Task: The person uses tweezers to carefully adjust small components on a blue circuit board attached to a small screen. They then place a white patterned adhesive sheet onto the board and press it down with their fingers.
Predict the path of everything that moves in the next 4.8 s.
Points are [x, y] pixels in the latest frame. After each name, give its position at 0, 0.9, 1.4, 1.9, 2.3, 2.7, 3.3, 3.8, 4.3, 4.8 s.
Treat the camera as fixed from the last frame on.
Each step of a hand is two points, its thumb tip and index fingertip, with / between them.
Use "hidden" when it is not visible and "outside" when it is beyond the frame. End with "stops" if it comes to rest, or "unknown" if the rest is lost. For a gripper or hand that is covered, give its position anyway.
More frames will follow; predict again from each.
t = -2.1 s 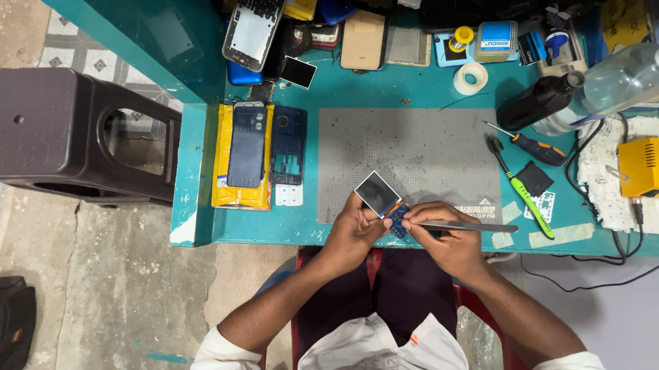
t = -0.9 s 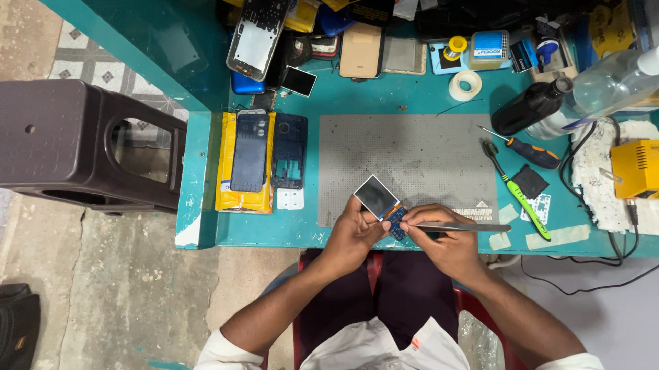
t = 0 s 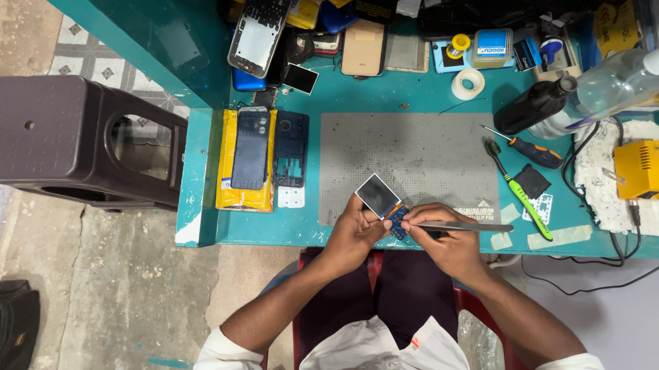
right hand: [406, 227]/[412, 221] [406, 227]/[414, 220] [407, 227]/[414, 221] [406, 227]/[414, 221] [406, 227]/[414, 221] [407, 227]/[414, 221] [406, 229]/[413, 222] [407, 226]/[415, 220] [421, 215]/[431, 207] [416, 223]/[430, 213]

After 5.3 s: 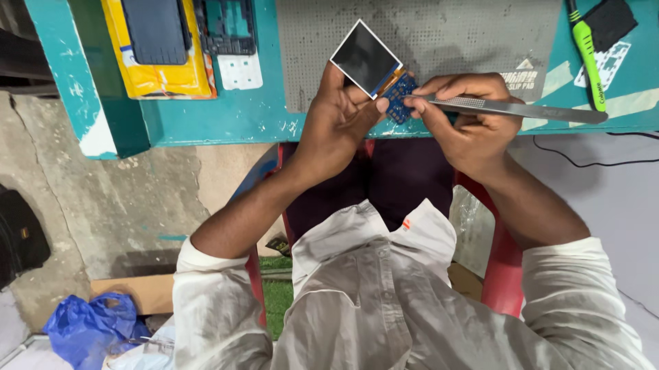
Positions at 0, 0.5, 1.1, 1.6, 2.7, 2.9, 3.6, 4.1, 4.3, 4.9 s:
blue circuit board with small screen: [380, 73] [383, 78] [388, 83] [388, 81] [394, 85] stops
left hand: [383, 103]/[368, 58] [384, 107]/[374, 68] [389, 109]/[382, 73] [389, 108]/[381, 62] [391, 110]/[380, 64] [391, 110]/[381, 66] [392, 109]/[379, 63] [391, 111]/[379, 65] [391, 110]/[378, 62] [392, 108]/[381, 71]
right hand: [422, 102]/[449, 88] [419, 103]/[444, 89] [414, 105]/[440, 96] [416, 108]/[437, 99] [413, 104]/[436, 95] [412, 104]/[434, 95] [411, 103]/[429, 95] stops

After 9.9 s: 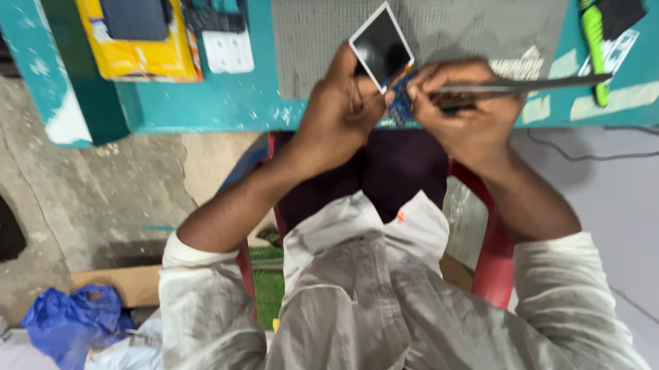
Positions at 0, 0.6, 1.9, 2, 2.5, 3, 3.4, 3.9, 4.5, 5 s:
long metal tweezers: [515, 86] [491, 84] [497, 85] [499, 84] [512, 78] [518, 73] [513, 79] [509, 73] [510, 75] [554, 36]
left hand: [388, 99]/[376, 58] [392, 99]/[377, 65] [390, 104]/[379, 66] [390, 102]/[376, 60] [387, 94]/[377, 49] [388, 88]/[378, 48] [389, 90]/[379, 52] [391, 88]/[381, 47] [391, 93]/[381, 52] [387, 89]/[375, 37]
right hand: [414, 90]/[434, 83] [417, 95]/[430, 84] [423, 98]/[436, 87] [425, 95]/[438, 84] [421, 82]/[441, 76] [416, 78]/[438, 69] [411, 81]/[434, 73] [412, 80]/[432, 71] [418, 86]/[437, 75] [498, 46]/[527, 15]

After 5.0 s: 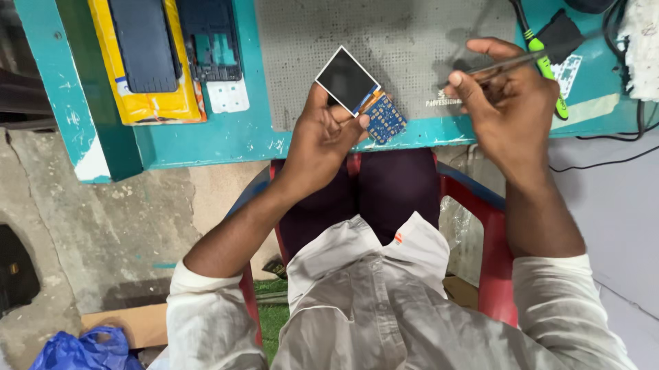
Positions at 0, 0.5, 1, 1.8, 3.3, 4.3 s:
long metal tweezers: [510, 64] [485, 41] [480, 42] [474, 43] hidden hidden
left hand: [367, 119]/[353, 78] [363, 115]/[349, 65] [356, 114]/[349, 72] [357, 111]/[350, 72] [366, 109]/[358, 64] [358, 108]/[352, 72]
right hand: [457, 76]/[476, 50] [473, 57]/[487, 39] [496, 45]/[502, 41] [542, 87]/[570, 84] [580, 75]/[572, 70] unknown

